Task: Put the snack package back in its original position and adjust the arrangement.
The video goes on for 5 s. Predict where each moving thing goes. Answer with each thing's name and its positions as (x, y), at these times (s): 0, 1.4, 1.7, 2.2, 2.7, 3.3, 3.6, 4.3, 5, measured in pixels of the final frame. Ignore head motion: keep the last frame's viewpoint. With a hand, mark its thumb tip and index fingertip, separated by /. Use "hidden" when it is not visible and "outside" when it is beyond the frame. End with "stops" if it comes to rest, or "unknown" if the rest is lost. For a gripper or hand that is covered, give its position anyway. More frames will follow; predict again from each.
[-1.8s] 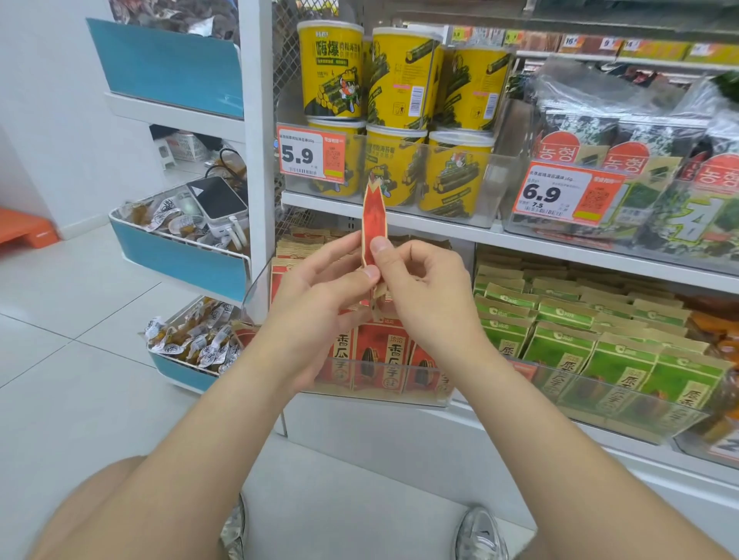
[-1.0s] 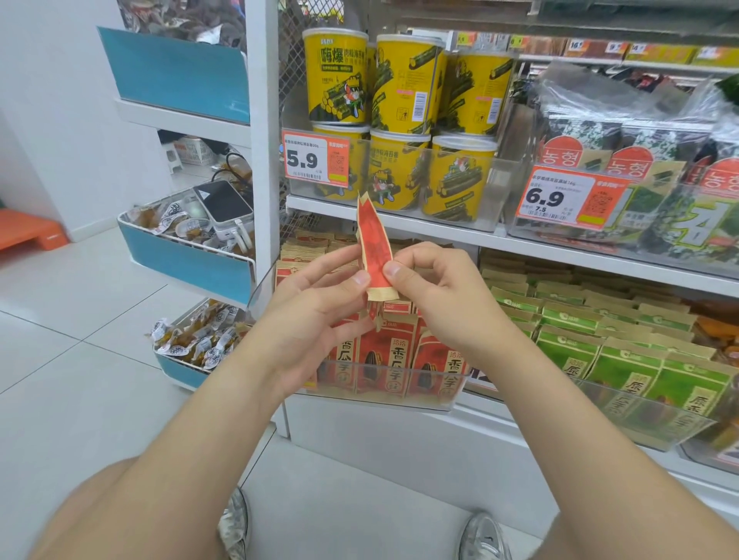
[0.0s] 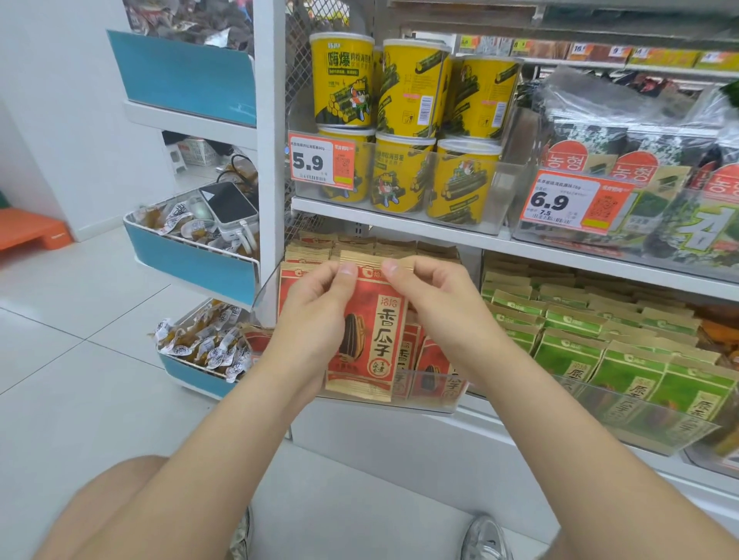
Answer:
red sunflower seed packet: (367, 327) (387, 260) (385, 263) (411, 244) (399, 251) (387, 247) (384, 248) (358, 314) (364, 320)
left hand: (347, 265)/(372, 277) (396, 339)/(381, 288) (395, 340)/(377, 289) (369, 291)/(383, 296) (369, 285)/(380, 273) (356, 286)/(366, 292) (353, 285)/(366, 287) (354, 254)/(353, 287) (356, 272)/(363, 271)
right hand: (386, 268)/(377, 283) (411, 252)/(403, 265) (408, 252)/(401, 266) (438, 246)/(418, 255) (384, 260)/(392, 245) (378, 268)/(390, 266) (379, 273)/(389, 283) (357, 322)/(359, 285) (373, 277)/(362, 289)

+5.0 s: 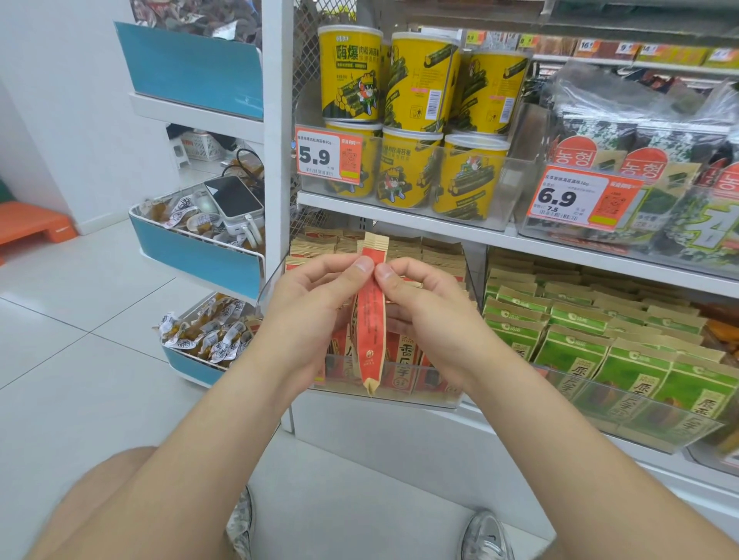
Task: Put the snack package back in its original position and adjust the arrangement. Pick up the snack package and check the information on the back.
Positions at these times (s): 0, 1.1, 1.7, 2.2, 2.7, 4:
red sunflower seed packet: (371, 314) (373, 327) (380, 255) (370, 258) (377, 286) (359, 286)
left hand: (363, 265)/(370, 265) (350, 269)/(348, 272) (353, 255)/(346, 251) (352, 235)/(354, 232) (354, 245)/(371, 248) (339, 250)/(344, 237)
right hand: (380, 271)/(369, 283) (376, 289)/(365, 277) (411, 263)/(443, 246) (361, 284)/(383, 232) (375, 263)/(406, 214) (370, 315)/(356, 249)

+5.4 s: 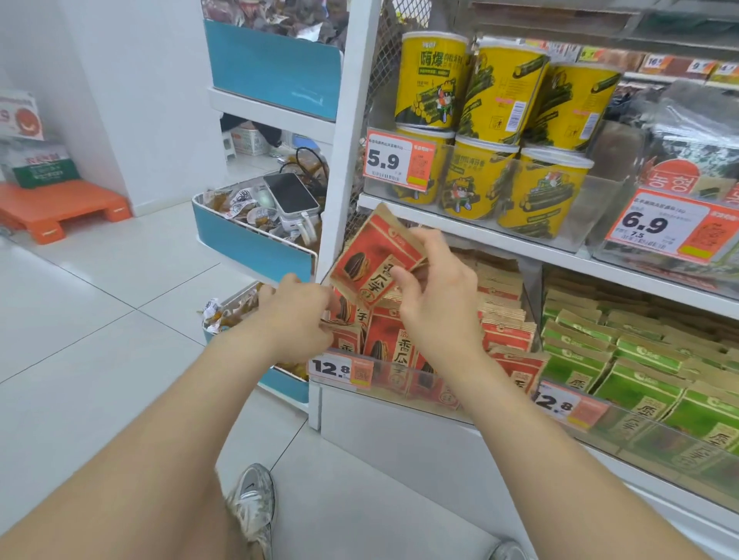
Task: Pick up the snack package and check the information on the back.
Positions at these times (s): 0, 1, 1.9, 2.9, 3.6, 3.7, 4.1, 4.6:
red sunflower seed packet: hidden (351, 287) (359, 251) (448, 312) (447, 315) (445, 317) (438, 314) (433, 239)
left hand: (320, 329)/(337, 314) (335, 329)/(325, 305) (318, 313)/(355, 309) (462, 251)/(464, 262) (435, 256)/(453, 265) (434, 262)/(449, 267) (437, 253)/(448, 256) (430, 257)/(428, 248)
right hand: (399, 270)/(403, 242) (358, 297)/(363, 324) (388, 226)/(385, 219) (472, 258)/(462, 252) (462, 269)/(444, 269) (457, 272)/(439, 273) (451, 266)/(441, 264) (445, 271)/(445, 269)

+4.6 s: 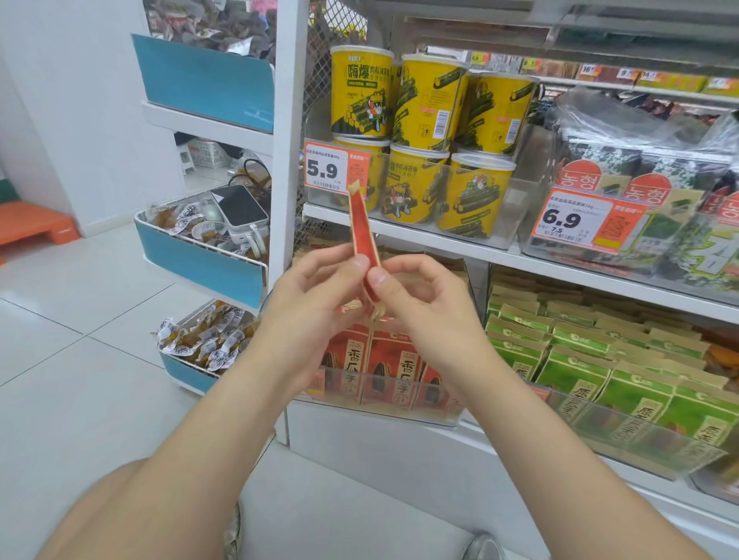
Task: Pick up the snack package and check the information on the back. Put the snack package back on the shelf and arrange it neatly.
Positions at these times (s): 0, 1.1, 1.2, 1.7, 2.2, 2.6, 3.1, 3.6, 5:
red sunflower seed packet: (364, 245) (350, 246) (351, 249) (375, 257) (366, 261) (374, 250) (382, 259) (379, 256) (387, 336)
left hand: (361, 263)/(363, 254) (364, 277)/(368, 260) (359, 279)/(372, 261) (349, 271)/(376, 273) (342, 269)/(363, 278) (358, 272)/(342, 275) (382, 304)/(361, 302) (375, 290)/(362, 301) (394, 295)/(366, 288)
right hand: (377, 275)/(380, 273) (359, 310)/(360, 315) (367, 301)/(370, 287) (395, 270)/(390, 285) (389, 298)/(382, 284) (395, 296)/(392, 273) (398, 304)/(397, 283) (394, 305)/(395, 280) (404, 295)/(389, 296)

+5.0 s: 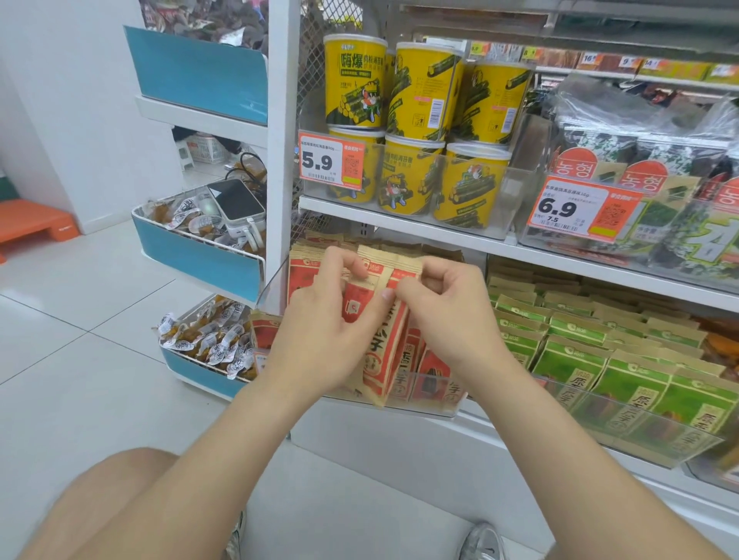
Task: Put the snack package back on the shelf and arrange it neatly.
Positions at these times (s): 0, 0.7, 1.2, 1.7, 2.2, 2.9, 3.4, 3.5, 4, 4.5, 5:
red sunflower seed packet: (381, 326) (378, 331) (366, 335) (362, 341) (379, 328) (372, 322) (372, 247) (377, 244) (375, 251) (367, 250) (405, 249)
left hand: (388, 285)/(360, 279) (375, 278)/(346, 253) (341, 258)/(371, 281) (344, 254)/(373, 284) (370, 259)/(362, 266) (360, 263)/(372, 275) (376, 280)/(368, 260) (382, 288)/(374, 258) (372, 296)/(371, 263) (359, 282)/(368, 262) (370, 286)/(374, 299)
right hand: (399, 285)/(384, 286) (395, 290)/(379, 291) (383, 268)/(389, 290) (389, 267)/(374, 287) (390, 271)/(384, 274) (379, 281)/(378, 275) (385, 267)/(386, 282) (390, 264)/(388, 288) (380, 262)/(383, 301) (358, 298)/(373, 270) (387, 269)/(407, 253)

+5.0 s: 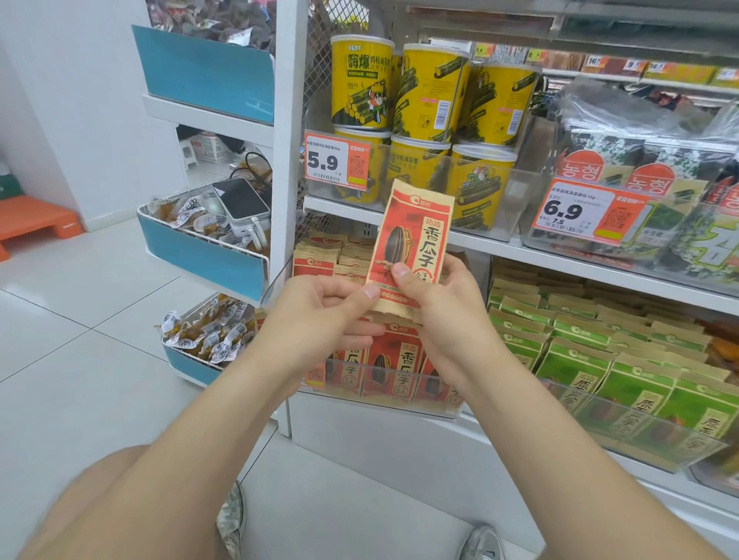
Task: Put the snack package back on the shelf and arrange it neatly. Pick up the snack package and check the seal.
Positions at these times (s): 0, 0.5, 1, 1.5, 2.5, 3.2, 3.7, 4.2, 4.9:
red sunflower seed packet: (410, 249) (374, 266) (304, 269) (293, 287) (293, 295) hidden hidden hidden hidden
red sunflower seed packet: hidden hidden hidden hidden hidden hidden hidden (317, 225) (387, 271)
left hand: (375, 286)/(379, 299) (318, 280)/(318, 292) (283, 331)/(298, 314) (284, 328)/(288, 306) (289, 329)/(306, 308) (287, 328)/(303, 303) (279, 302)/(287, 296) (269, 298)/(294, 290) (370, 242)/(382, 235)
right hand: (392, 269)/(412, 253) (383, 247)/(412, 227) (312, 262)/(310, 247) (316, 279)/(298, 276) (321, 287)/(307, 289) (319, 260)/(327, 259) (329, 266)/(331, 261) (340, 217)/(341, 209) (406, 223)/(393, 234)

